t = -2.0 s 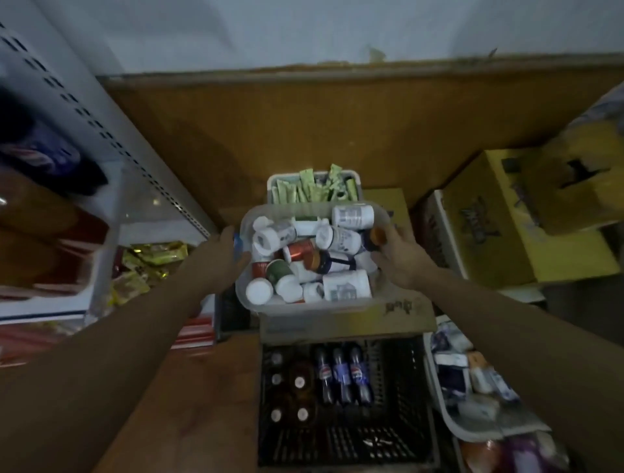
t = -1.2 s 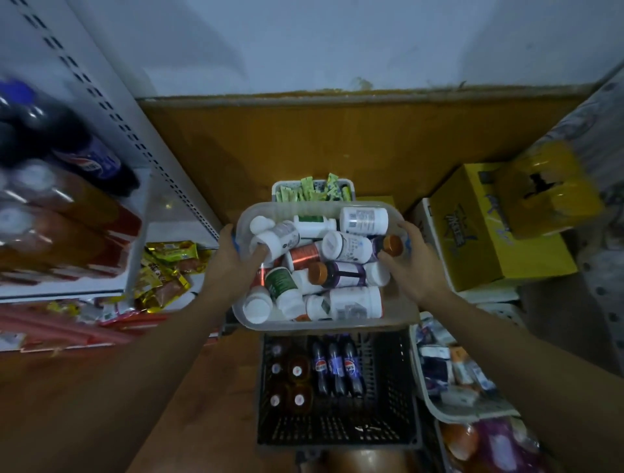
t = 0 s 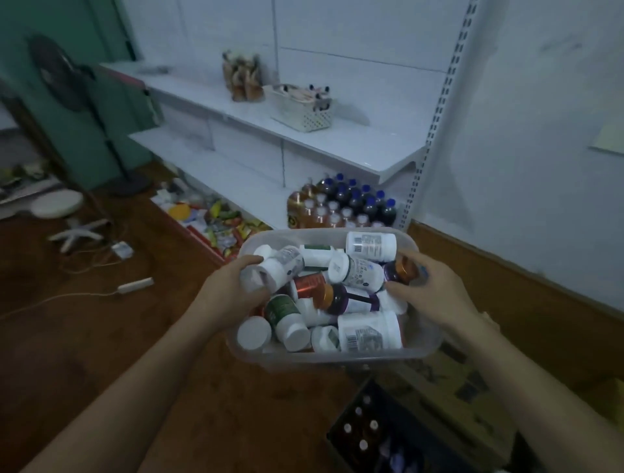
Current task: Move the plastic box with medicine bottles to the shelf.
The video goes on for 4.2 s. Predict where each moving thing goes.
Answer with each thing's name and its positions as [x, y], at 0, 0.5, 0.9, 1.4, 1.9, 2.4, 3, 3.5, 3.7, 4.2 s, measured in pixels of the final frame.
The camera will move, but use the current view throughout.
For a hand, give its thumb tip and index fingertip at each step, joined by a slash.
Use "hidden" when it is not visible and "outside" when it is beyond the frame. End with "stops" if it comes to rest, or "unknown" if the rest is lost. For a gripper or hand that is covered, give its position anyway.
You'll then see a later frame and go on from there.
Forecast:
clear plastic box of medicine bottles: [330, 297] [78, 269] outside outside outside outside outside outside outside outside
left hand: [270, 287]/[263, 256] outside outside outside outside outside outside outside outside outside
right hand: [389, 284]/[393, 249] [138, 243]/[145, 212] [19, 224]/[22, 199] outside outside outside outside outside outside outside

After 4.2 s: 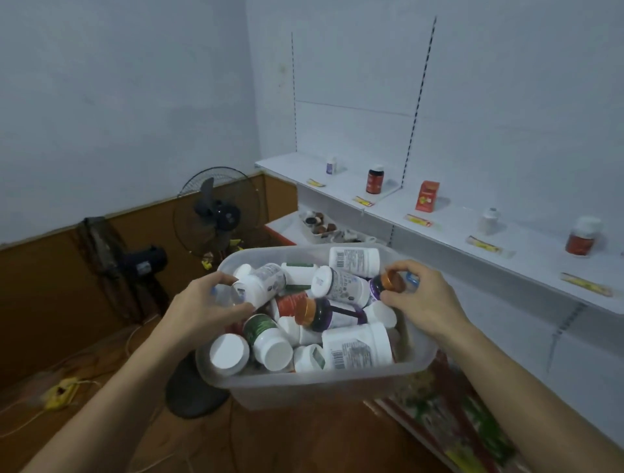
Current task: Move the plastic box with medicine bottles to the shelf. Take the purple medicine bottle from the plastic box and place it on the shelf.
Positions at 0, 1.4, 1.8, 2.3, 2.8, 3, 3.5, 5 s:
clear plastic box of medicine bottles: [315, 326] [279, 144] [279, 142] [282, 147] stops
purple medicine bottle with orange cap: [330, 315] [330, 315] [330, 315] [330, 315] [330, 315] [330, 315] [330, 315] [291, 126]
left hand: [257, 305]/[241, 278] [255, 125]/[247, 120] [256, 123]/[251, 121] [260, 123]/[259, 125] [260, 130]/[258, 126] [264, 134]/[261, 127] [271, 136]/[263, 129] [274, 124]/[275, 125]
right hand: [378, 293]/[383, 268] [300, 115]/[303, 110] [295, 116]/[301, 113] [296, 124]/[302, 121] [300, 123]/[303, 119] [300, 118]/[303, 119] [304, 115]/[305, 120] [288, 131]/[286, 125]

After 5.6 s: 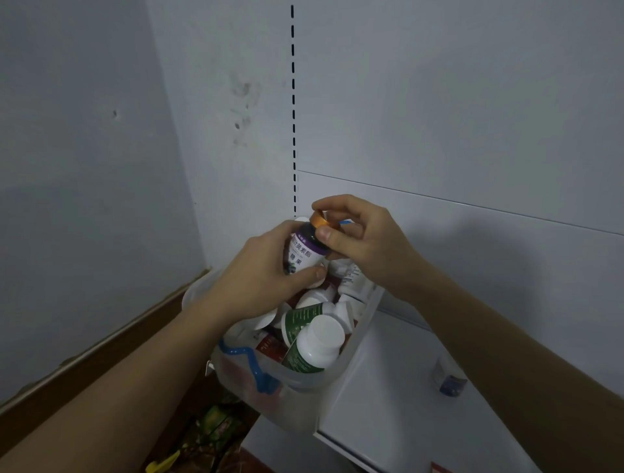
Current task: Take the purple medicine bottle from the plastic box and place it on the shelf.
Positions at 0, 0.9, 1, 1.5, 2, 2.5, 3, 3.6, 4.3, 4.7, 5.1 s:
purple medicine bottle with orange cap: [308, 248] [258, 243] [260, 242] [265, 245] [264, 238] [331, 224] outside hidden hidden hidden hidden
purple medicine bottle with orange cap: [326, 238] [326, 238] [326, 238] [324, 241] [334, 218] [448, 241] outside hidden hidden hidden hidden
left hand: [326, 269]/[316, 232] [274, 239]/[273, 238] [276, 236]/[277, 239] [278, 233]/[282, 233] [284, 230]/[282, 221] [356, 218]/[358, 211] outside unknown
right hand: [322, 229]/[316, 209] [345, 255]/[339, 258] [343, 257]/[338, 252] [324, 220]/[338, 220] [340, 203]/[344, 190] [481, 207]/[456, 191] outside unknown

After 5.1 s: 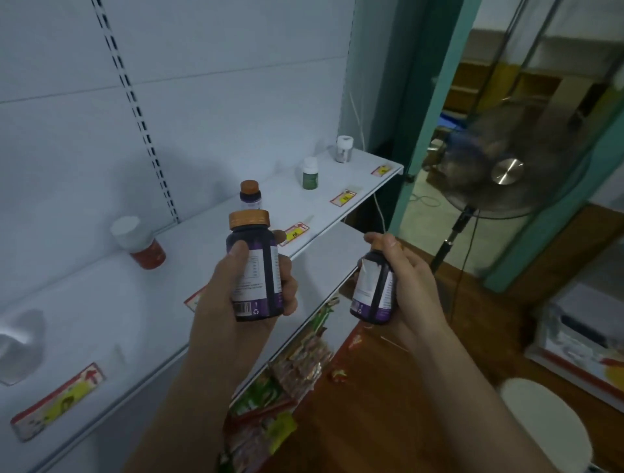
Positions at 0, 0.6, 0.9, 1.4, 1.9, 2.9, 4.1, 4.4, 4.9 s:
purple medicine bottle with orange cap: [253, 265] [264, 165] [264, 163] [300, 169] [296, 184] [285, 193] [303, 168] [296, 175] [294, 172]
purple medicine bottle with orange cap: [375, 284] [313, 176] [292, 171] [295, 166] [289, 172] [275, 191] [277, 198] stops
left hand: [251, 253]/[281, 237] [259, 167]/[272, 172] [247, 172]/[252, 180] [284, 185]/[287, 179] [281, 193]/[270, 198] [271, 202]/[259, 208] [279, 188]/[277, 197] [264, 202]/[273, 204] [265, 200]/[272, 202]
right hand: [381, 239]/[361, 242] [316, 150]/[306, 145] [282, 149]/[280, 156] [276, 141]/[280, 149] [276, 154]/[277, 155] [269, 194]/[264, 179] [274, 166]/[273, 174] [283, 171]/[268, 168] [274, 173]/[260, 172]

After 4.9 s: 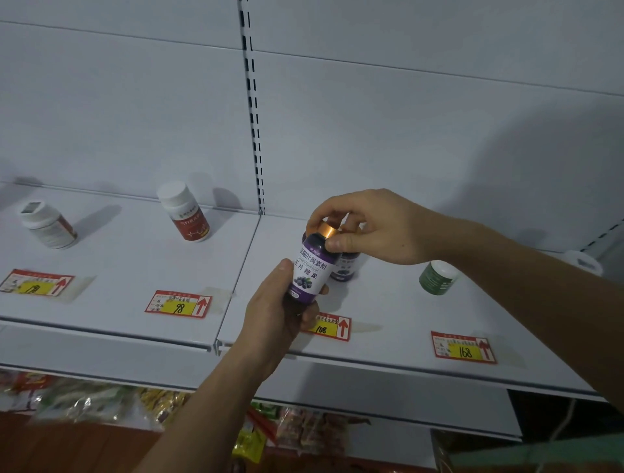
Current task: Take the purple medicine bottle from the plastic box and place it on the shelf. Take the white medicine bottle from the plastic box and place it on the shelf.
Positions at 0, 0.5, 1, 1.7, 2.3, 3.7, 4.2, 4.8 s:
left hand: [286, 263]/[316, 269] [308, 288]/[290, 261] [320, 293]/[296, 269] outside outside outside outside outside
right hand: [326, 239]/[311, 225] [302, 253]/[287, 239] [309, 267]/[291, 249] [46, 198]/[41, 142] outside outside outside outside

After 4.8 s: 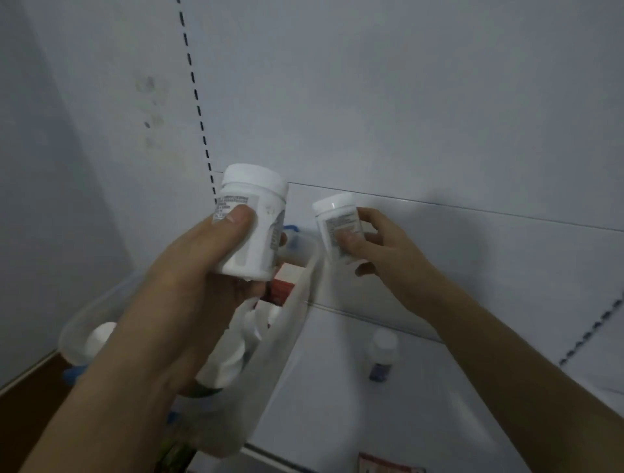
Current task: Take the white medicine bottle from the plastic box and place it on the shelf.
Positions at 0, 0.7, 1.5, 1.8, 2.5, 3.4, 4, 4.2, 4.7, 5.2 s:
white medicine bottle with sticker on lid: [339, 227] outside hidden hidden hidden hidden hidden hidden hidden hidden
right hand: [340, 234]/[341, 219] outside unknown

